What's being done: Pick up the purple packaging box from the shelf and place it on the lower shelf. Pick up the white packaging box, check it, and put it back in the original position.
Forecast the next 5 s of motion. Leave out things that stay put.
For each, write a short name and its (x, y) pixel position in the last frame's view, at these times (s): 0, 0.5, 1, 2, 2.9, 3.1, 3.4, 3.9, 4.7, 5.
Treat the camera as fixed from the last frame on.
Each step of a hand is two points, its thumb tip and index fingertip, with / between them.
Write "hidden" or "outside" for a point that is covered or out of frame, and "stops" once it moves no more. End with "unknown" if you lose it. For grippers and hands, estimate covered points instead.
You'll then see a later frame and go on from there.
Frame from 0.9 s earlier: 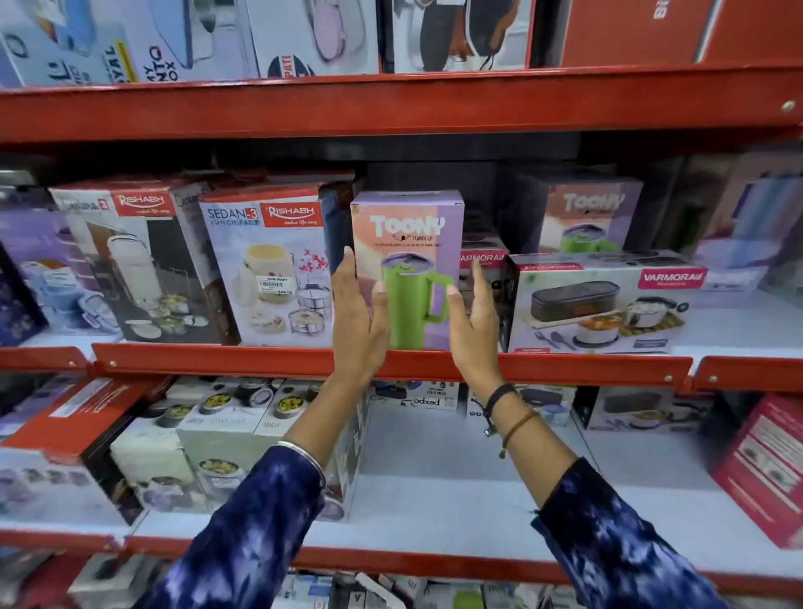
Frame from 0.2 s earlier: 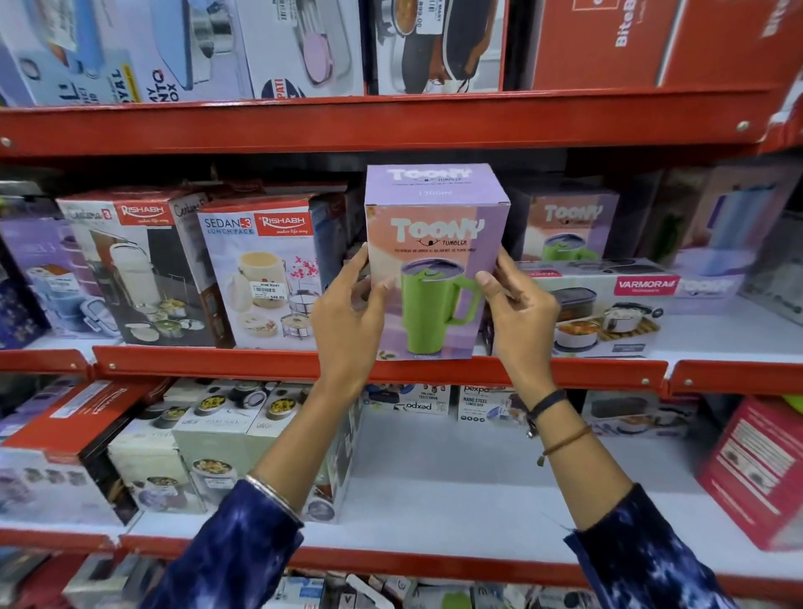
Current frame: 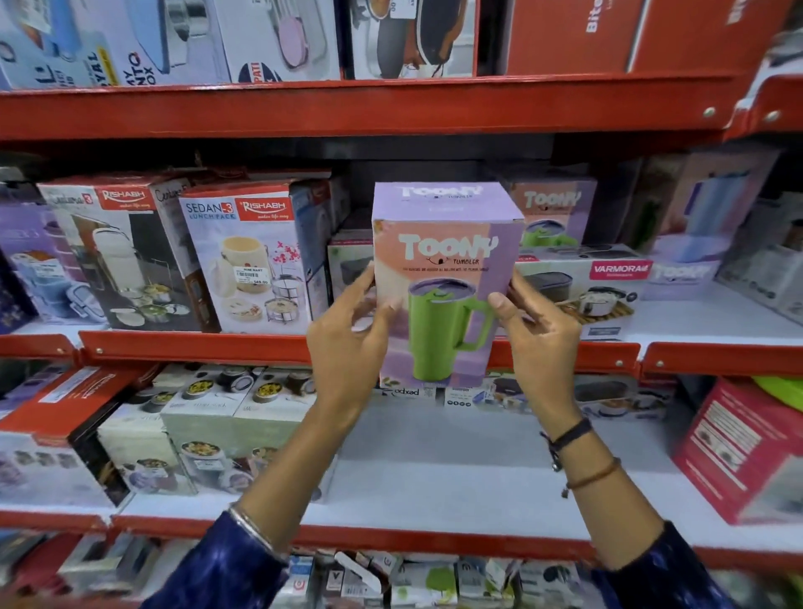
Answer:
purple Toony tumbler box: (443, 291) (506, 408) (494, 454) (485, 459) stops
white Varmora lunch box package: (577, 296) (577, 296) (577, 296) (577, 296) (525, 308) (509, 332) (500, 336) (428, 282) (399, 294) (398, 295)
left hand: (392, 298)/(371, 258) (460, 429)/(439, 389) (456, 467)/(446, 440) (494, 307)/(474, 285) (395, 305)/(410, 287) (378, 326)/(396, 309) (368, 331)/(386, 313) (364, 299)/(337, 277) (395, 322)/(374, 296) (425, 386)/(421, 361)
right hand: (493, 298)/(512, 267) (556, 426)/(572, 395) (533, 463)/(535, 442) (652, 288)/(651, 277) (626, 321)/(634, 288) (610, 346)/(616, 312) (602, 347)/(608, 316) (495, 300)/(519, 267) (457, 312)/(466, 269) (513, 366)/(520, 339)

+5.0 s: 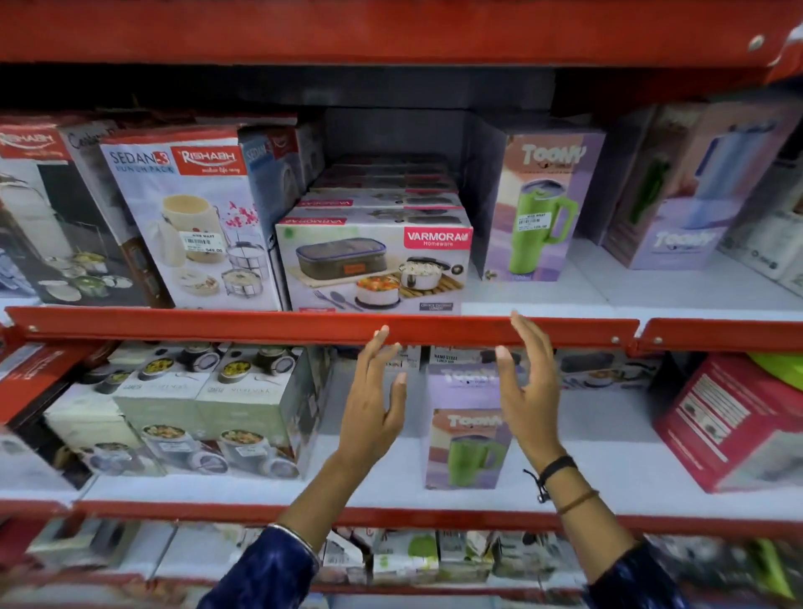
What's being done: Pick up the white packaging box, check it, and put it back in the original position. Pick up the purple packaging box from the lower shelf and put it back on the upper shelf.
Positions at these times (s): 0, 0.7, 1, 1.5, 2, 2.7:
purple Toony tumbler box: (468, 436) (473, 436) (487, 436) (517, 394) (573, 298) (565, 232)
left hand: (405, 369)/(402, 341) (432, 452)/(431, 425) (437, 452)/(429, 426) (461, 367)/(456, 351) (516, 301)/(502, 259) (514, 271)/(537, 208)
right hand: (503, 348)/(512, 316) (512, 455)/(510, 428) (537, 452)/(540, 420) (580, 380)/(589, 346) (614, 319)/(654, 254) (585, 263)/(633, 201)

